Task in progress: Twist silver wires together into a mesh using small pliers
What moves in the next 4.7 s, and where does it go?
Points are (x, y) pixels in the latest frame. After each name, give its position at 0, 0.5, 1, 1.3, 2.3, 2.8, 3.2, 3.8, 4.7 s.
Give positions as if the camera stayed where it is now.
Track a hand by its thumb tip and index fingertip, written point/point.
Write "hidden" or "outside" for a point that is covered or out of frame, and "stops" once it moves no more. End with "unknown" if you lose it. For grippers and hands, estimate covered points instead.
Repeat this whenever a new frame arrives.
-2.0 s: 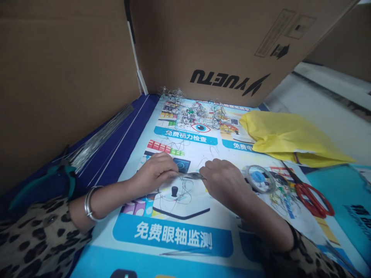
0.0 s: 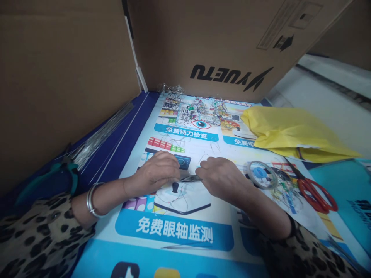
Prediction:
small metal pliers: (192, 178) (193, 175) (187, 180) (187, 182) (188, 162) (191, 160) (190, 160) (192, 160) (225, 157)
silver wire mesh: (180, 188) (180, 187) (178, 181) stops
left hand: (180, 179)/(182, 181) (180, 176)/(181, 178) (174, 163)/(179, 161) (170, 160)/(173, 161) (184, 245)/(194, 197) (181, 227)/(194, 195) (168, 192)/(174, 171) (171, 196)/(175, 173) (164, 186)/(173, 176)
right hand: (203, 175)/(204, 180) (205, 171)/(204, 175) (199, 177)/(196, 177) (199, 178)/(195, 177) (195, 161)/(189, 157) (200, 159)/(193, 154) (200, 158)/(194, 155) (200, 159)/(193, 154) (235, 159)/(235, 161)

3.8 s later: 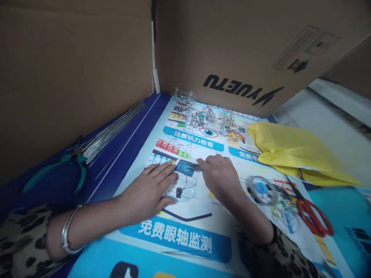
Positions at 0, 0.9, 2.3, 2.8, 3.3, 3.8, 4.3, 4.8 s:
small metal pliers: (195, 167) (227, 168) (221, 160) (227, 171) (247, 157) (205, 161) (208, 175) (226, 159)
short silver wire piece: hidden hidden (174, 168) (218, 169) (228, 147) (210, 134) (222, 143) (199, 125)
left hand: (173, 200)/(178, 178) (168, 190)/(178, 181) (166, 174)/(175, 167) (221, 168)/(231, 165) (239, 145)/(238, 155) (220, 125)/(206, 141) (231, 138)/(227, 148) (205, 107)/(201, 123)
right hand: (204, 167)/(197, 161) (237, 171)/(236, 172) (232, 164)/(227, 159) (240, 172)/(235, 159) (262, 159)/(254, 148) (220, 156)/(207, 144) (222, 167)/(213, 158) (237, 154)/(232, 143)

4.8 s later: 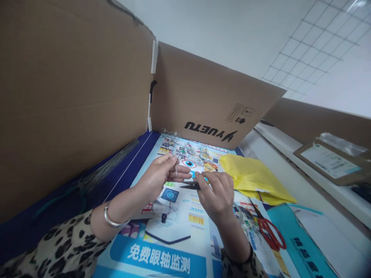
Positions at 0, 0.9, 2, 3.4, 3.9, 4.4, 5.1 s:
short silver wire piece: (177, 165) (182, 172) (182, 174) (176, 165) (176, 165) (177, 166) (179, 168)
left hand: (179, 156)/(178, 164) (186, 164)/(183, 171) (188, 166)/(183, 173) stops
right hand: (200, 182)/(195, 176) (199, 183)/(196, 175) (199, 182)/(195, 174) (195, 184)/(192, 179) (195, 184)/(193, 184) (195, 187)/(192, 185) (193, 192)/(190, 189)

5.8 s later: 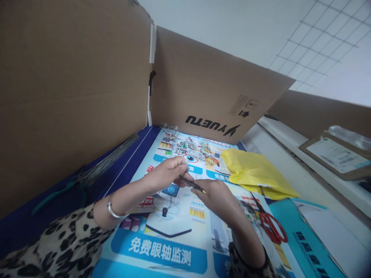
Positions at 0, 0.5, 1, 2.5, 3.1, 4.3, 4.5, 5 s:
small metal pliers: (194, 185) (200, 181) (201, 175) (198, 176) (202, 173) (188, 177) stops
left hand: (191, 165)/(186, 172) (186, 162)/(184, 172) (187, 157)/(182, 168) (190, 162)/(196, 163) (186, 158)/(189, 162) stops
right hand: (194, 188)/(192, 189) (199, 183)/(198, 182) (199, 179)/(199, 168) (196, 178)/(198, 178) (199, 175)/(202, 173) (195, 175)/(192, 171) stops

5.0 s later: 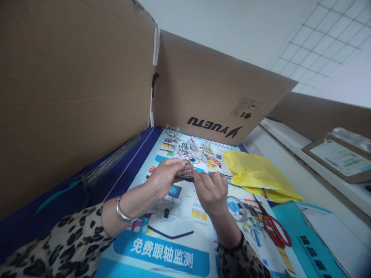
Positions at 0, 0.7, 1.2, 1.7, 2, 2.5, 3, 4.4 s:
right hand: (196, 177)/(194, 172) (196, 177)/(194, 173) (195, 177)/(193, 175) (193, 178)/(192, 180) (191, 181)/(191, 183) (194, 178)/(194, 178) (195, 178)/(194, 179) (190, 183)/(190, 185)

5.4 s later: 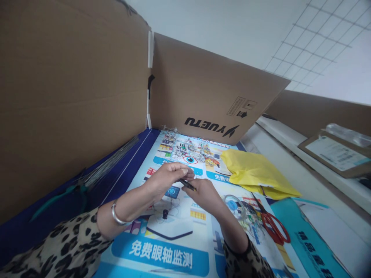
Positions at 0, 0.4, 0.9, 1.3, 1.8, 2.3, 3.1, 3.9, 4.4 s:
small metal pliers: (188, 185) (188, 185) (200, 172) (198, 171) (198, 170) (198, 171) (193, 176) (186, 194) (185, 197)
short silver wire piece: (187, 173) (188, 174) (185, 163) (189, 171) (189, 172) (188, 173) (182, 179) (176, 186) (176, 190)
left hand: (191, 171)/(194, 174) (191, 174)/(194, 177) (185, 163)/(188, 166) (190, 171)/(191, 171) (190, 173)/(188, 174) (188, 172)/(186, 177) (182, 176)/(179, 179) (176, 188)/(175, 190) (177, 194)/(173, 190)
right hand: (185, 187)/(186, 192) (185, 189)/(185, 194) (193, 176)/(194, 180) (190, 176)/(191, 179) (190, 176)/(191, 177) (189, 176)/(191, 177) (187, 180)/(186, 181) (182, 198)/(184, 200) (180, 200)/(185, 207)

